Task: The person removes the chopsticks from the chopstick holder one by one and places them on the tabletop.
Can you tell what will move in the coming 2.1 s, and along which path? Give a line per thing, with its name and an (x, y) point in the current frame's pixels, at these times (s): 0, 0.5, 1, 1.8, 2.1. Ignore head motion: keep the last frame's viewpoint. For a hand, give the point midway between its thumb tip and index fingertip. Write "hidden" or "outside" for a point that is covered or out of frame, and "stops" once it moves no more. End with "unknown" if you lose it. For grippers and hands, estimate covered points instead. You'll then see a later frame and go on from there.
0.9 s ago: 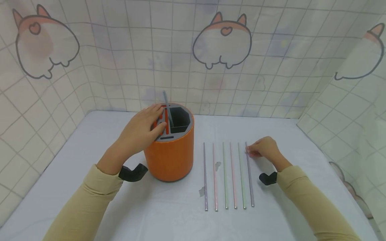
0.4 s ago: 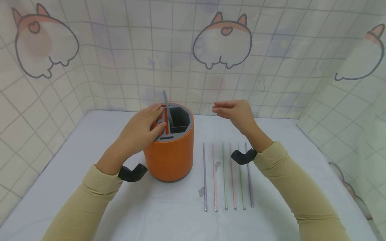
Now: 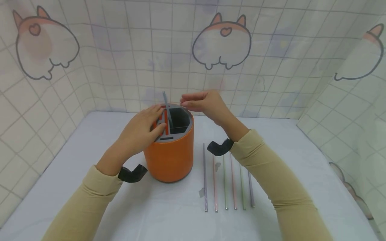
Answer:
light blue chopstick: (168, 111) (168, 111) (168, 110) (174, 95) (186, 85)
right hand: (183, 102) (170, 105) (168, 111) (174, 92) (184, 78)

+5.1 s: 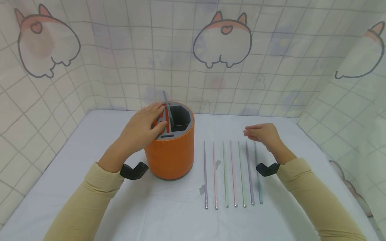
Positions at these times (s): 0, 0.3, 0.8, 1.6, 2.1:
light blue chopstick: (169, 108) (169, 108) (169, 108) (170, 104) (184, 80)
right hand: (242, 129) (220, 114) (184, 105) (169, 101) (183, 72)

